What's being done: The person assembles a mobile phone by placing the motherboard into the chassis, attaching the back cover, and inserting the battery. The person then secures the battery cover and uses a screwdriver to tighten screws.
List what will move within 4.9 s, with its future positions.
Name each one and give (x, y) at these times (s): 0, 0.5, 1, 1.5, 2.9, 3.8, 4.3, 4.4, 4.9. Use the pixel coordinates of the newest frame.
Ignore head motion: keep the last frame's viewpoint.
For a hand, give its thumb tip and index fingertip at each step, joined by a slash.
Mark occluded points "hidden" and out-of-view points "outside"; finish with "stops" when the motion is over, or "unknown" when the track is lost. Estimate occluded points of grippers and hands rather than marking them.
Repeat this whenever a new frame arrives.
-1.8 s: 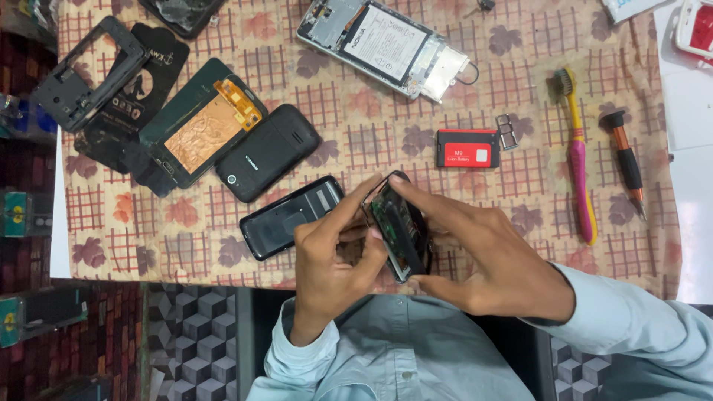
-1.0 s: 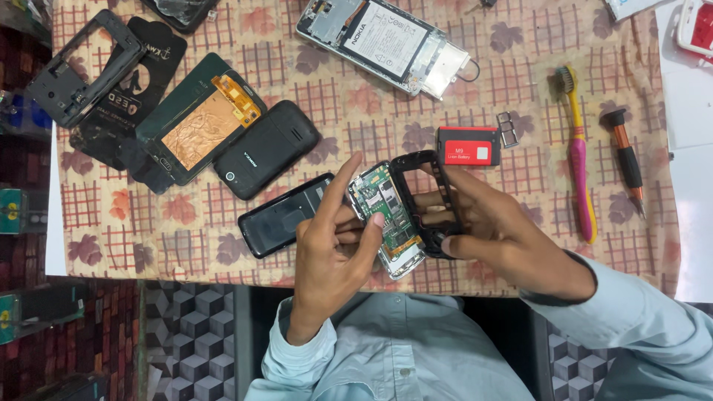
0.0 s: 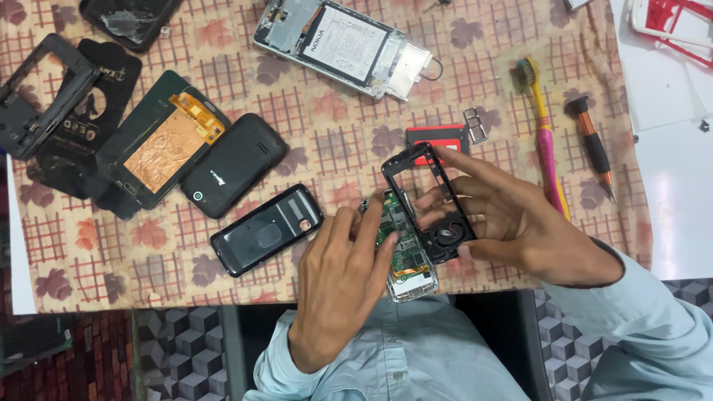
black plastic phone chassis frame: (429, 203) (402, 240) (421, 304) (414, 309) (402, 284) (397, 279) (398, 276) stops
small black speaker module: (448, 234) (452, 261) (457, 292) (458, 290) hidden hidden hidden hidden hidden
left hand: (392, 240)/(378, 198) (401, 271)/(354, 209) (393, 294)/(386, 308) (376, 324)/(415, 307) (389, 271)/(393, 242) (386, 269)/(386, 239) (388, 268)/(388, 241) (380, 267)/(378, 238) (385, 270)/(382, 242)
right hand: (465, 251)/(435, 153) (449, 250)/(428, 222) (478, 295)/(473, 304) (485, 286)/(480, 297) (416, 275)/(417, 277) (403, 284)/(416, 268) (415, 274)/(422, 262) (404, 281)/(417, 268) (423, 275)/(409, 246)

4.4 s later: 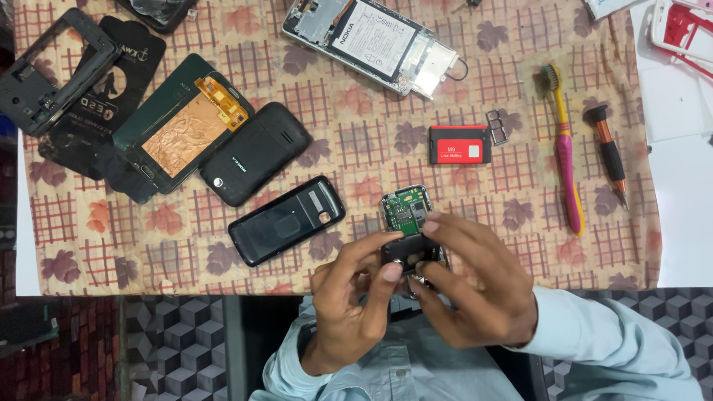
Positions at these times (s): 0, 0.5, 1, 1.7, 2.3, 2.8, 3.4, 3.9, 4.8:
black plastic phone chassis frame: (410, 270) (414, 271) (410, 269) (398, 250) (396, 255) (400, 257) (403, 257) (461, 254) (446, 280)
small black speaker module: hidden hidden hidden hidden hidden hidden hidden (431, 228) (423, 251)
left hand: (393, 263)/(391, 234) (398, 265)/(396, 238) (396, 261)/(397, 255) (389, 247)/(390, 246) (391, 246)/(390, 247) (392, 250)/(388, 253) (399, 257)/(399, 248) (429, 253)/(423, 220) (402, 251)/(404, 220)
right hand: (415, 277)/(431, 263) (434, 271)/(421, 243) (434, 272)/(436, 225) (396, 270)/(406, 258) (402, 258)/(414, 251) (410, 262)/(405, 265) (429, 251)/(424, 244) (444, 237)/(441, 222) (435, 266)/(416, 237)

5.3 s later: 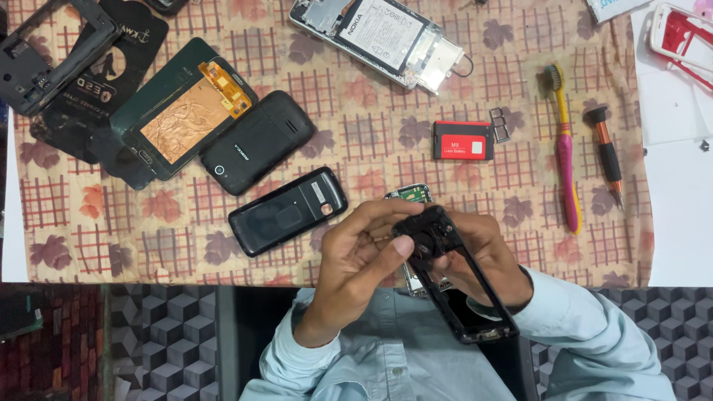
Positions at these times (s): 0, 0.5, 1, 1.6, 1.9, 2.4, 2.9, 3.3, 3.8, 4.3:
black plastic phone chassis frame: (453, 274) (433, 260) (428, 242) (418, 227) (411, 228) (413, 231) (412, 227) (412, 226) (415, 235) (418, 231)
small black speaker module: (422, 244) (407, 233) (415, 230) (415, 230) (415, 237) (438, 236) (424, 237) (414, 235) (427, 232) (413, 239)
left hand: (402, 242)/(413, 211) (389, 234)/(396, 200) (399, 235)/(402, 206) (400, 240)/(399, 205) (394, 232)/(395, 198) (396, 232)/(391, 200) (413, 243)/(400, 197) (417, 248)/(395, 195) (399, 237)/(397, 201) (407, 242)/(403, 214)
right hand: (440, 259)/(415, 241) (469, 220)/(441, 212) (438, 241)/(433, 199) (419, 246)/(416, 228) (421, 243)/(427, 226) (455, 253)/(447, 231) (427, 252)/(432, 211) (426, 251)/(422, 197) (444, 243)/(428, 202) (427, 258)/(412, 217)

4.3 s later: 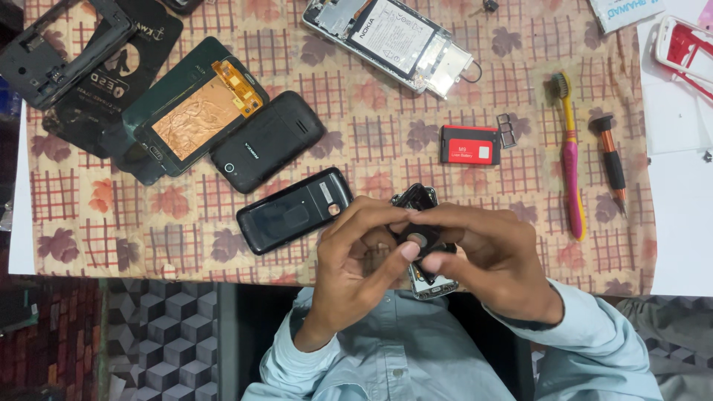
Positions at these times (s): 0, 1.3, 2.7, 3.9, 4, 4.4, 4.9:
black plastic phone chassis frame: (423, 232) (424, 240) (431, 261) (432, 260) (430, 259) (434, 266) (431, 270)
small black speaker module: (418, 239) (416, 238) (412, 248) (416, 252) (415, 251) (405, 248) (451, 262)
left hand: (413, 242)/(409, 215) (409, 246)/(401, 234) (417, 259)/(414, 241) (421, 260)/(416, 243) (419, 260)/(414, 242) (413, 257)/(409, 239) (424, 273)/(407, 210)
right hand: (431, 259)/(417, 217) (436, 247)/(441, 233) (439, 270)/(445, 249) (454, 252)/(464, 238) (444, 248)/(446, 240) (462, 279)/(475, 246) (462, 250)/(473, 242)

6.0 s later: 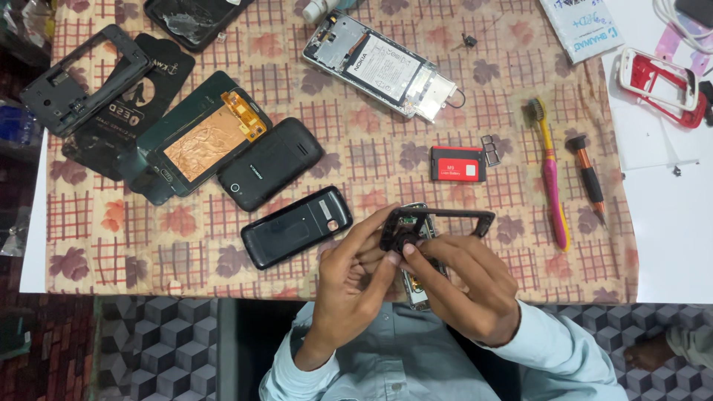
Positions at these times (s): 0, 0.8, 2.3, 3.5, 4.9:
black plastic phone chassis frame: (437, 226) (418, 230) (436, 247) (428, 268) (416, 237)
small black speaker module: (405, 241) (414, 240) (421, 243) hidden hidden
left hand: (394, 253)/(394, 206) (392, 250)/(397, 213) (404, 260)/(405, 226) (411, 265)/(409, 251) (417, 284)/(421, 283)
right hand: (418, 260)/(409, 244) (411, 254)/(427, 226) (425, 251)/(440, 208) (442, 261)/(444, 243) (433, 288)/(439, 280)

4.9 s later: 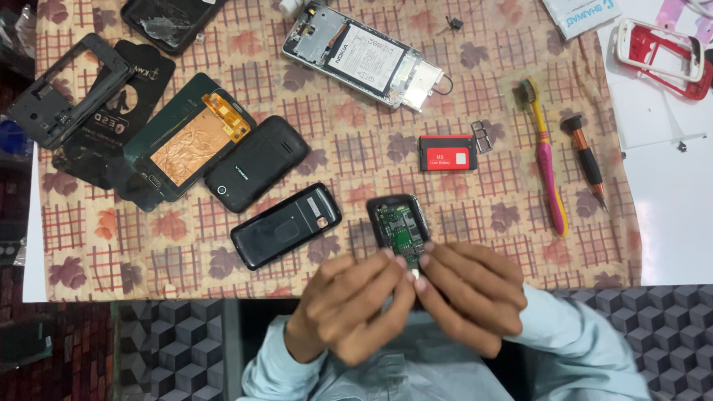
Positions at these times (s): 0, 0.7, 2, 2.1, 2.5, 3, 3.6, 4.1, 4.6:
black plastic phone chassis frame: (400, 232) (421, 216) (420, 203) (420, 205) (423, 206) (422, 216) (424, 233) (354, 213) (312, 202)
phone body with green motherboard: (404, 243) (404, 243) (404, 243) (404, 243) (404, 243) (404, 243) (404, 243) (404, 243) (401, 259)
left hand: (403, 280)/(406, 279) (406, 232)/(407, 205) (411, 219)/(412, 177) (404, 220)/(410, 176) (404, 217)/(410, 190) (400, 222)/(408, 198) (425, 252)/(412, 225) (345, 209)/(342, 193) (274, 206)/(266, 209)
right hand: (420, 282)/(425, 275) (436, 216)/(438, 201) (424, 211)/(418, 187) (423, 218)/(415, 186) (425, 218)/(419, 198) (424, 233)/(424, 199) (433, 231)/(436, 214) (411, 243)/(427, 179) (405, 306)/(400, 253)

